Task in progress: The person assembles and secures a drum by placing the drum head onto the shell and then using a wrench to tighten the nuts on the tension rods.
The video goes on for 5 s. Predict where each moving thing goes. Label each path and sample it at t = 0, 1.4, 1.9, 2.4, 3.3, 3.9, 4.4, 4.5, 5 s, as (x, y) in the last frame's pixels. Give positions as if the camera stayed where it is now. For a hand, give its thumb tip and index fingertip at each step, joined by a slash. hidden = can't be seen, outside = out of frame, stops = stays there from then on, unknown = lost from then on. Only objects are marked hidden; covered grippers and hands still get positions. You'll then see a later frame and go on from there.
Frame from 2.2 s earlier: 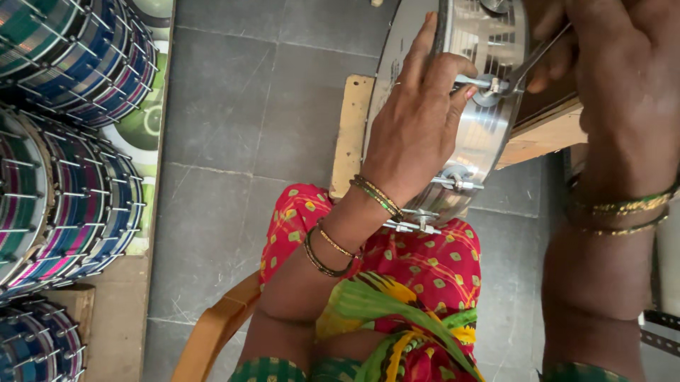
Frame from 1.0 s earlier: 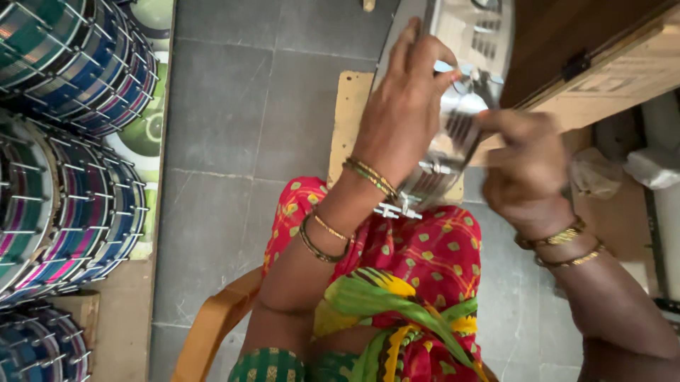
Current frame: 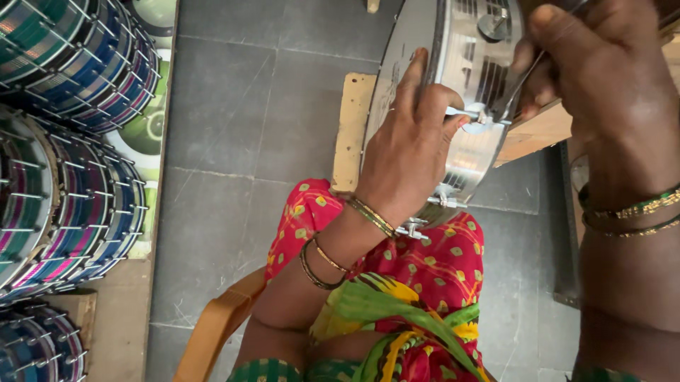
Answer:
silver metal drum: (448, 106) (466, 105) (462, 102) (459, 104) (473, 111) (473, 109) (471, 106) stops
steel wrench: (528, 66) (552, 82) (531, 74) (515, 70) (541, 156) (544, 92) (582, 131) (579, 92) (522, 77)
hooked metal tension rod: (465, 114) (471, 122) (470, 122) (470, 121) (468, 123) (474, 124) (470, 119) (470, 125) (468, 126)
small metal nut: (490, 119) (494, 127) (493, 128) (494, 127) (494, 128) (505, 130) (497, 123) (497, 130) (499, 130)
left hand: (467, 119)/(446, 100) (466, 126)/(450, 104) (467, 128)/(452, 107) (466, 125)/(450, 106) (464, 123)/(454, 102) (472, 130)/(460, 110) (463, 124)/(452, 105) stops
right hand: (543, 11)/(526, 29) (606, 16)/(584, 57) outside/(547, 16) outside/(520, 11) (520, 194)/(509, 188) (578, 34)/(563, 38) (649, 137)/(601, 144) (664, 52)/(618, 88) outside/(529, 26)

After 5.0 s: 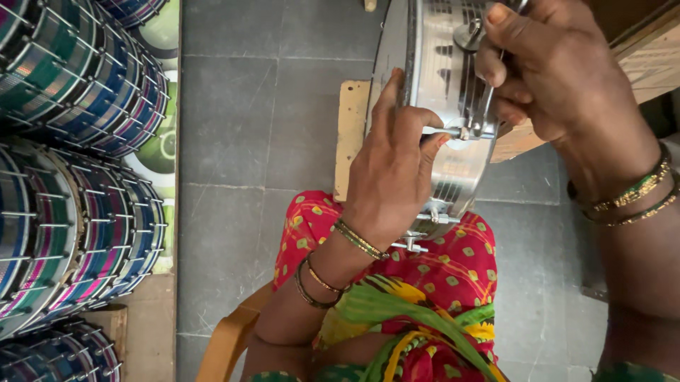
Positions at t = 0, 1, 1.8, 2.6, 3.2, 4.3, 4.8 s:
silver metal drum: (442, 112) (444, 113) (443, 115) (433, 112) (436, 116) (427, 112) (441, 117)
steel wrench: (492, 80) (498, 85) (511, 89) (553, 121) (477, 90) hidden hidden
hooked metal tension rod: (446, 132) (446, 131) (441, 132) (429, 114) (440, 132) (415, 127) (433, 131)
small metal nut: (475, 134) (474, 132) (471, 134) (459, 113) (466, 134) (443, 126) (462, 131)
left hand: (446, 135)/(429, 117) (441, 133)/(427, 115) (438, 134)/(424, 115) (423, 122)/(412, 104) (434, 133)/(419, 118) (408, 129)/(396, 115) (429, 133)/(417, 115)
right hand: (494, 2)/(493, 29) (515, 4)/(512, 34) (553, 12)/(537, 55) (604, 120)/(561, 137) (488, 15)/(487, 57) (468, 131)/(469, 129) (468, 137)/(462, 107)

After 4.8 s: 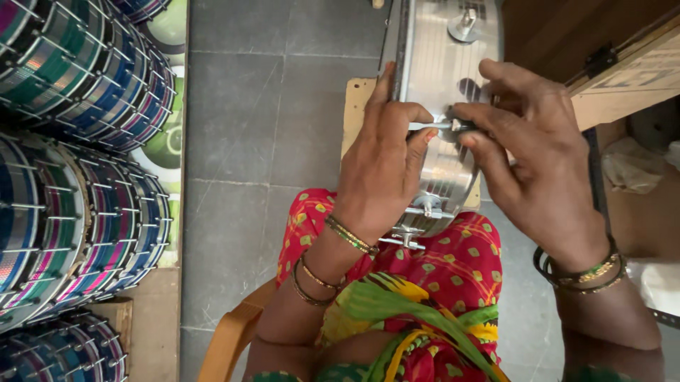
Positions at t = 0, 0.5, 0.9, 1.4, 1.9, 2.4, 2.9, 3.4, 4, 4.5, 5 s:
silver metal drum: (444, 112) (448, 112) (445, 108) (443, 105) (444, 105) (436, 101) (438, 105) (445, 114) stops
hooked metal tension rod: (436, 126) (440, 123) (438, 120) (437, 118) (442, 115) (438, 111) (439, 117) (441, 126) stops
small metal nut: (464, 126) (470, 125) (470, 119) (470, 118) (472, 115) (474, 120) (475, 124) (476, 129) stops
left hand: (431, 129)/(419, 110) (434, 125)/(423, 107) (429, 125)/(420, 105) (433, 122)/(420, 102) (437, 120)/(423, 102) (433, 115)/(419, 96) (433, 120)/(420, 102) (436, 129)/(423, 113) stops
right hand: (470, 133)/(465, 102) (479, 130)/(480, 98) (473, 129)/(475, 100) (487, 129)/(487, 106) (462, 143)/(481, 87) (443, 157)/(476, 87) (457, 156)/(480, 96) (482, 131)/(487, 110) (493, 136)/(494, 117) (492, 140)/(496, 107) (484, 135)/(489, 121)

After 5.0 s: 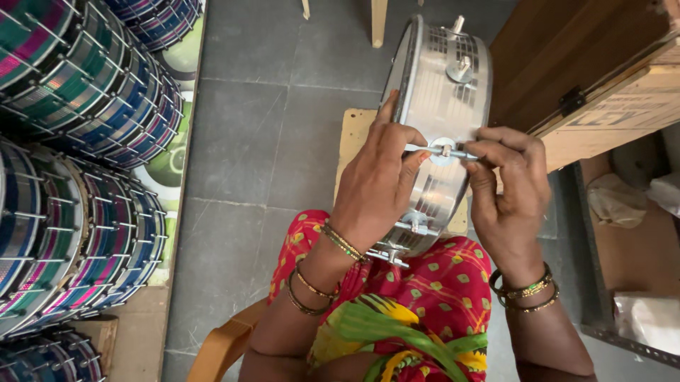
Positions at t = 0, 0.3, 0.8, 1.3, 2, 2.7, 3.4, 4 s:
hooked metal tension rod: (429, 150) (424, 145) (427, 149) (427, 146) (426, 146) (421, 146) (428, 154) (403, 184)
left hand: (424, 152)/(413, 137) (422, 154)/(402, 115) (419, 151)/(410, 138) (419, 150)/(409, 136) (419, 148)/(409, 137) (414, 148)/(389, 126) (406, 128)/(385, 133) (382, 115)/(384, 117)
right hand: (469, 158)/(473, 146) (464, 156)/(468, 147) (466, 154)/(468, 146) (465, 153)/(467, 137) (467, 155)/(466, 133) (462, 160)/(463, 143) (459, 165)/(463, 149) (452, 154)/(454, 142)

